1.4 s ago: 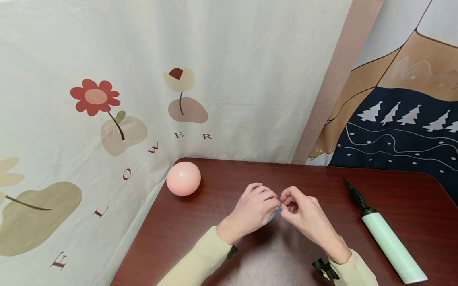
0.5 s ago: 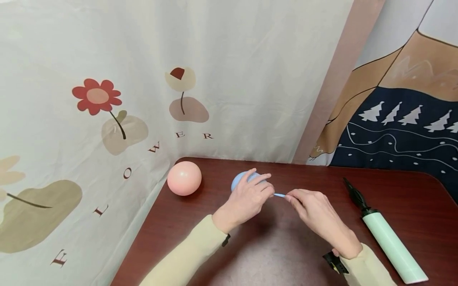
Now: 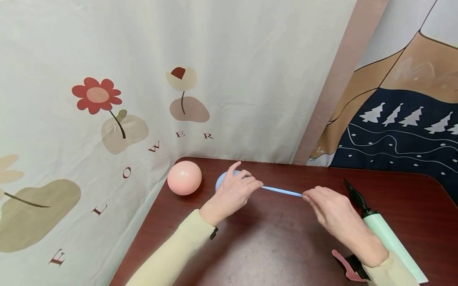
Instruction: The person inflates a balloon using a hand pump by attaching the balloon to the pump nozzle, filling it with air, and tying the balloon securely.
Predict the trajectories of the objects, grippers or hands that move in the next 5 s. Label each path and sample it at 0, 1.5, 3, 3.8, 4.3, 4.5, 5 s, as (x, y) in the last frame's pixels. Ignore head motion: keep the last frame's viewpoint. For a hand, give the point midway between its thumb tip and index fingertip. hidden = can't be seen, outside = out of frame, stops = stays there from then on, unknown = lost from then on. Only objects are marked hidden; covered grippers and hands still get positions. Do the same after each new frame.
blue balloon: (225, 182) (261, 214) (269, 197) (267, 209) (268, 219) (266, 223) (263, 228)
left hand: (250, 185) (268, 186) (275, 192) (272, 194) (270, 195) (271, 201) (270, 206)
right hand: (297, 198) (277, 188) (278, 193) (282, 184) (271, 190) (271, 196) (273, 204)

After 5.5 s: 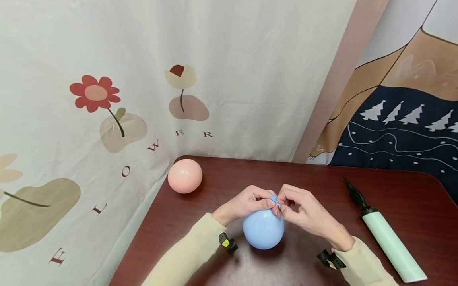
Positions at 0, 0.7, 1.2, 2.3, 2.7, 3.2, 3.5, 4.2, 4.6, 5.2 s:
blue balloon: (263, 228) (264, 227) (264, 224) (271, 224) (269, 223) (259, 222) (265, 220) (270, 226) (271, 233) (272, 217)
left hand: (272, 209) (272, 212) (273, 207) (274, 196) (273, 196) (274, 205) (273, 207) (274, 199) (277, 203) (271, 191)
right hand: (277, 209) (279, 213) (280, 199) (279, 192) (277, 193) (276, 197) (277, 197) (273, 197) (274, 199) (271, 195)

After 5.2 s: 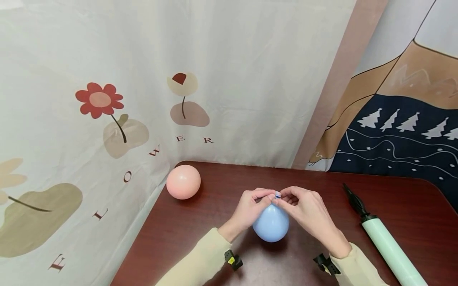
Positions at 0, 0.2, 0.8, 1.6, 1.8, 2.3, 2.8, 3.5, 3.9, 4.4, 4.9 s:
blue balloon: (271, 222) (271, 220) (268, 220) (276, 213) (277, 215) (283, 216) (286, 213) (278, 187) (277, 200) (271, 197) (267, 199)
right hand: (271, 200) (272, 200) (274, 200) (283, 200) (282, 199) (279, 196) (281, 192) (290, 186) (283, 190) (299, 181) (279, 187)

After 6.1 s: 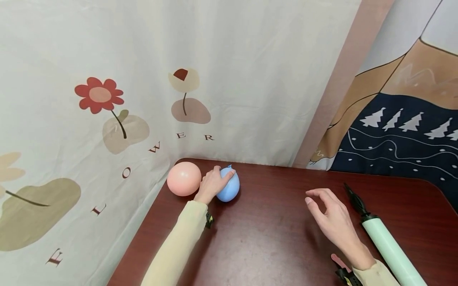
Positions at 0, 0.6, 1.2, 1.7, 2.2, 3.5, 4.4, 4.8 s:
blue balloon: (228, 185) (240, 187) (265, 183) (268, 186) (255, 186) (248, 181) stops
uninflated pink balloon: (339, 261) (339, 261) (339, 261) (345, 270) (322, 238) (286, 206) (282, 206) (277, 199)
left hand: (220, 170) (232, 172) (258, 192) (263, 197) (265, 197) (280, 206) (277, 202) (279, 203)
right hand: (302, 197) (323, 200) (330, 234) (330, 262) (315, 241) (284, 207) (281, 210) (281, 215)

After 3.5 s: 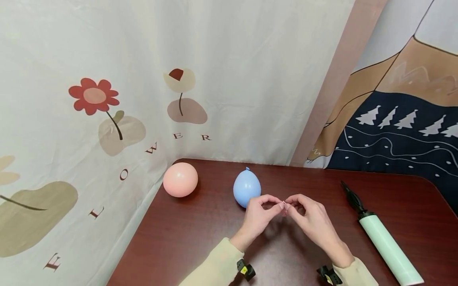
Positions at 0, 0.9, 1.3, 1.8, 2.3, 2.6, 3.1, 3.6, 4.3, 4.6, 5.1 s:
uninflated pink balloon: (283, 206) (280, 205) (275, 199) (262, 192) (249, 188) (247, 185) (249, 185) (247, 185) (247, 183) stops
mint green hand pump: (383, 239) (383, 239) (383, 239) (383, 239) (374, 228) (377, 233) (371, 229) (333, 230) (312, 235) (310, 234) (301, 232)
left hand: (278, 205) (275, 201) (277, 202) (264, 192) (250, 188) (249, 185) (249, 184) stops
right hand: (282, 206) (279, 209) (279, 214) (316, 206) (364, 217) (374, 241) (364, 232) (322, 229) (301, 239) (299, 238) (291, 235)

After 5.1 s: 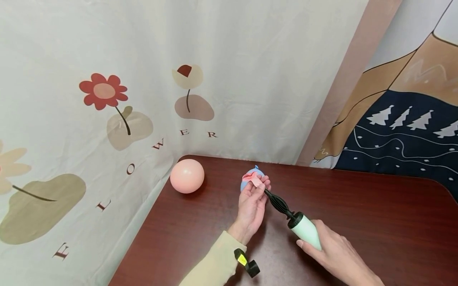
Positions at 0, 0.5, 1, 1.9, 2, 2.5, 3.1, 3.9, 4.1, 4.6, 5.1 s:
uninflated pink balloon: (255, 180) (260, 181) (263, 179) (265, 172) (266, 172) (266, 171) (258, 169) (262, 168) (262, 169) (261, 166) (264, 166)
mint green hand pump: (307, 233) (303, 229) (301, 228) (302, 226) (302, 226) (301, 226) (303, 220) (301, 219) (301, 219) (300, 221) (303, 223)
left hand: (257, 180) (257, 178) (263, 180) (262, 182) (262, 181) (262, 182) (262, 182) (265, 174) (269, 176) (267, 177) (265, 175)
right hand: (297, 235) (292, 230) (290, 227) (290, 223) (290, 224) (289, 224) (292, 217) (292, 215) (292, 215) (290, 218) (292, 224)

